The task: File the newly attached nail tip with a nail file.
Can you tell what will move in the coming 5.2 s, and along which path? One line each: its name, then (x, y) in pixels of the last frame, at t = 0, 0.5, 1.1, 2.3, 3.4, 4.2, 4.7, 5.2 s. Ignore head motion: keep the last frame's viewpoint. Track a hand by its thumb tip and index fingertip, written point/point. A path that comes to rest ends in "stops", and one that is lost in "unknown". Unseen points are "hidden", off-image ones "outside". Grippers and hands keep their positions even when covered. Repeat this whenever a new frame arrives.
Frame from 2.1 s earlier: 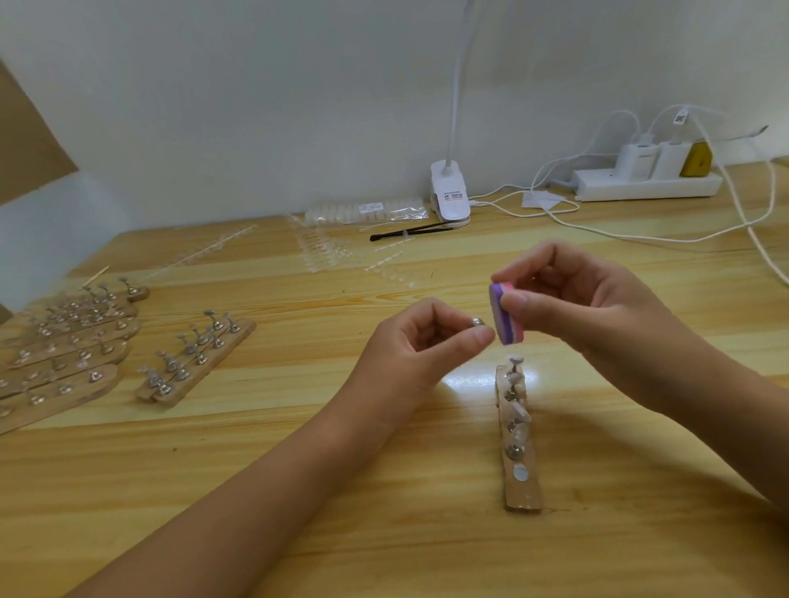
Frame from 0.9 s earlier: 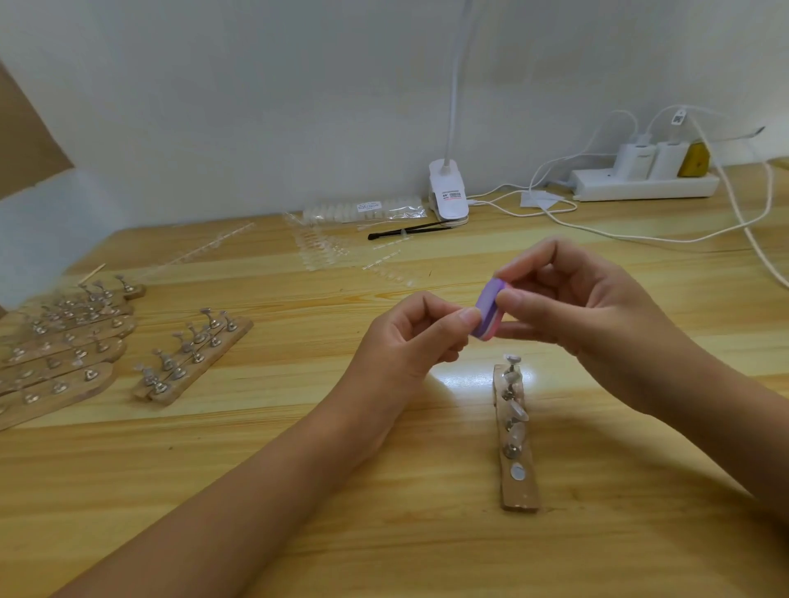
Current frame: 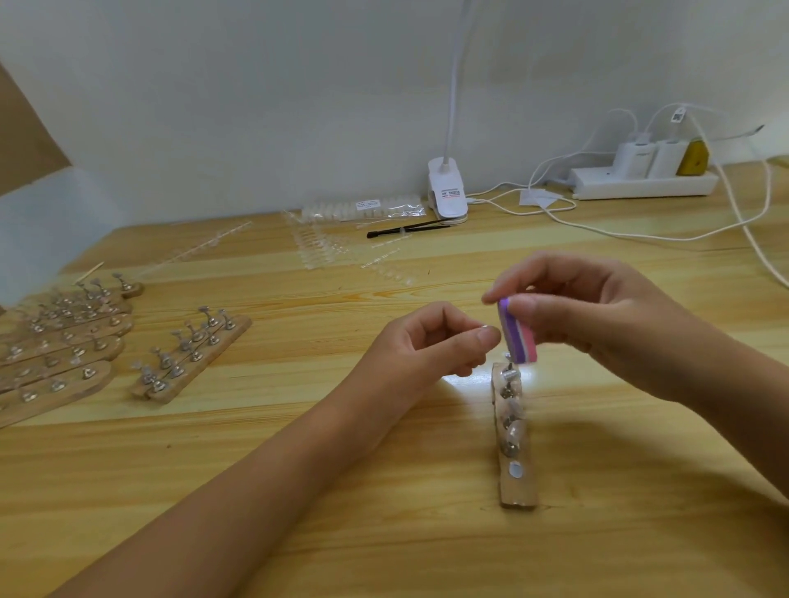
pink and purple nail buffer: (517, 330) (506, 330) (536, 320) (549, 324) stops
metal peg with nail tip: (486, 329) (478, 327) (484, 334) (529, 367) (502, 451) stops
left hand: (499, 338)/(490, 347) (490, 330)/(485, 341) (483, 320)/(488, 340) (436, 275)/(482, 328) unknown
right hand: (504, 306)/(490, 304) (499, 305)/(481, 301) (512, 319)/(497, 315) (532, 376)/(523, 353) unknown

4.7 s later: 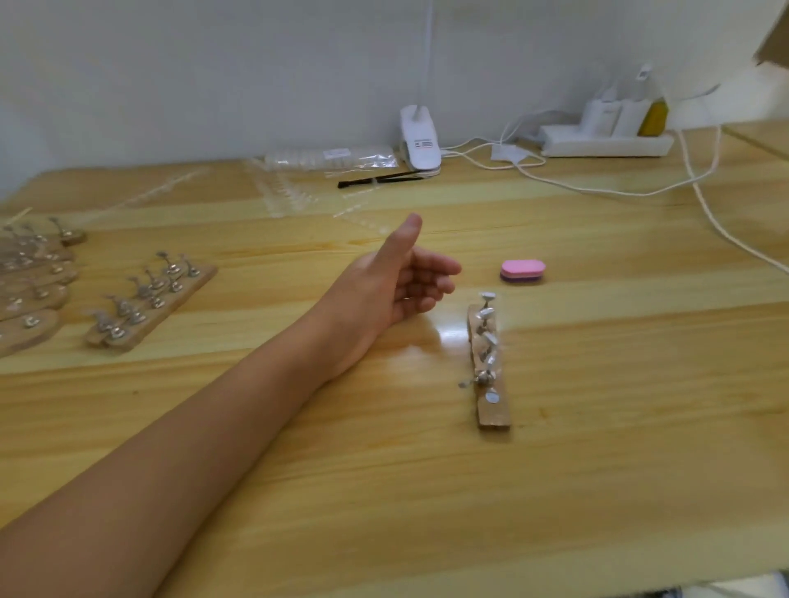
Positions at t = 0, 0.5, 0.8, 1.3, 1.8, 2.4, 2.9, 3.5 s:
wooden stand with mounted nail tips: (488, 365) (488, 365) (488, 365) (488, 365) (488, 365) (488, 365) (497, 371) (506, 369)
metal peg with nail tip: (477, 381) (477, 381) (477, 381) (488, 383) (491, 390) (488, 391) (485, 391) (501, 388)

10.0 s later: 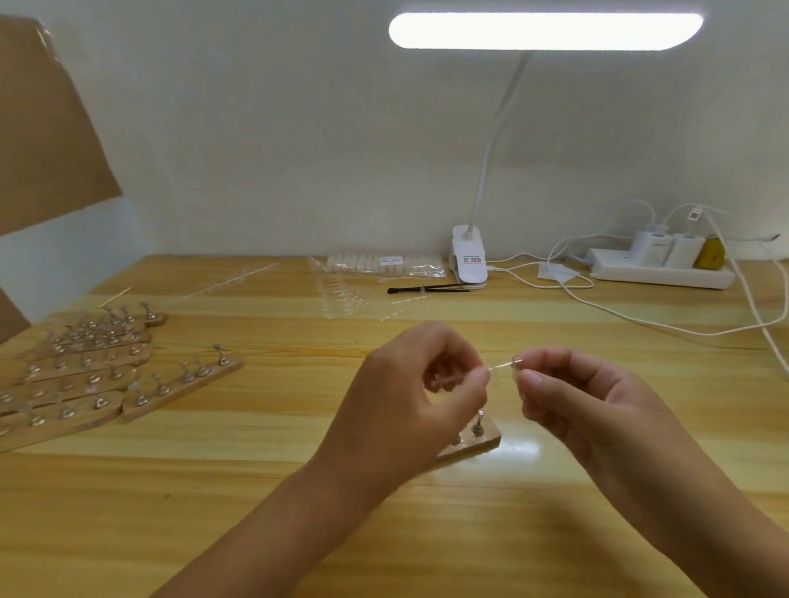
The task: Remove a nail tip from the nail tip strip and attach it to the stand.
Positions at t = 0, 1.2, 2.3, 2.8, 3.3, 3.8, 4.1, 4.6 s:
clear nail tip strip: (486, 370) (349, 338) (338, 357) (412, 377) (410, 392) (398, 364) (395, 362) (381, 356)
clear nail tip: (518, 365) (436, 345) (378, 449) (383, 441) stops
left hand: (485, 373)/(476, 380) (372, 314)/(368, 322) (355, 336)/(355, 350) (424, 383)/(420, 384) (428, 388)/(432, 402) (407, 353)/(401, 365) (397, 348)/(402, 362) (394, 342)/(401, 348)
right hand: (533, 393)/(511, 370) (440, 363)/(444, 341) (381, 463)/(383, 439) (425, 392)/(428, 389) (436, 404)/(438, 391) (427, 401)/(438, 401) (438, 391)/(443, 381) (437, 386)/(429, 358)

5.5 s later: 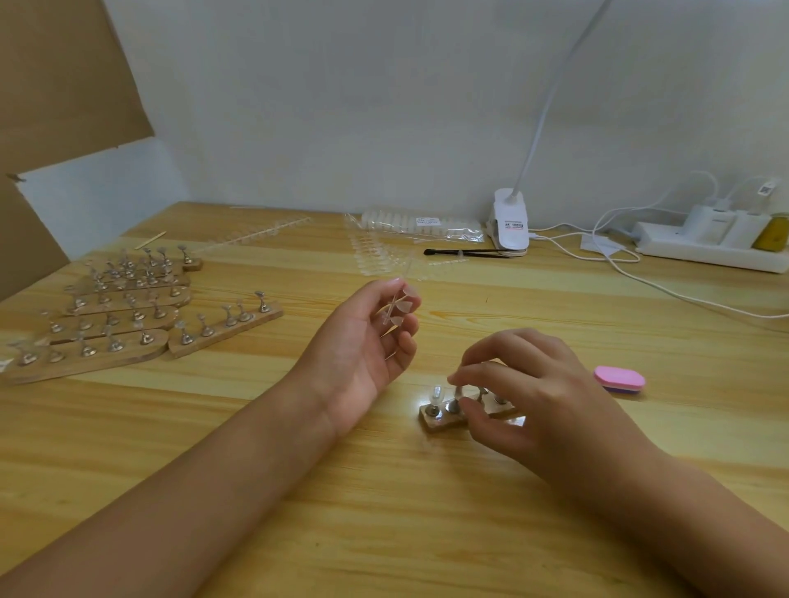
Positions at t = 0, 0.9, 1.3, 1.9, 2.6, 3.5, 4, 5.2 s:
clear nail tip strip: (394, 311) (402, 321) (462, 321) (490, 335) (467, 329) (426, 324) (413, 320) (477, 333)
clear nail tip: hidden hidden hidden hidden (508, 327) (486, 334) (480, 387) (487, 389)
left hand: (411, 280)/(415, 288) (421, 287)/(420, 299) (466, 312)/(463, 312) (497, 336)/(493, 335) (471, 312)/(469, 321) (434, 294)/(441, 301) (422, 289)/(426, 297) (483, 332)/(480, 332)
right hand: (460, 397)/(456, 383) (453, 404)/(462, 389) (484, 351)/(486, 343) (495, 349)/(486, 342) (527, 332)/(512, 331) (491, 366)/(483, 337) (491, 392)/(476, 376) (506, 365)/(493, 364)

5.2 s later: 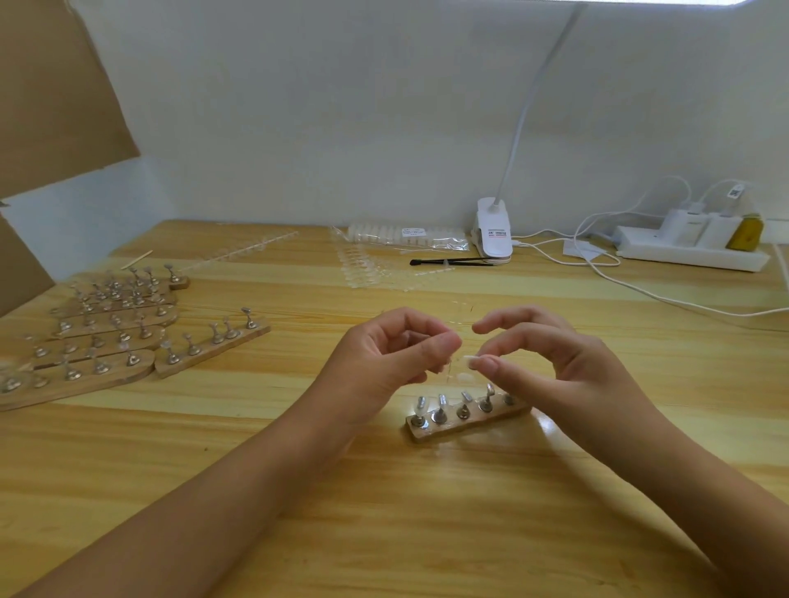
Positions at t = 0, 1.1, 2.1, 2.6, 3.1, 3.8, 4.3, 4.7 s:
clear nail tip strip: (456, 343) (473, 341) (465, 373) (448, 387) (448, 387) (444, 381) (443, 323) hidden
clear nail tip: (471, 361) (495, 347) (482, 349) (469, 339) (501, 367) (489, 387) (491, 390) hidden
left hand: (460, 342)/(458, 342) (483, 368)/(477, 359) (477, 354)/(479, 364) (476, 352)/(474, 370) (422, 369)/(413, 356) (422, 380)/(414, 363) (419, 331)/(420, 329) (485, 380)/(489, 303)
right hand: (483, 373)/(473, 372) (495, 359)/(493, 359) (474, 355)/(482, 353) (482, 364)/(472, 329) (515, 387)/(497, 372) (498, 399)/(486, 387) (505, 374)/(493, 343) (487, 362)/(475, 349)

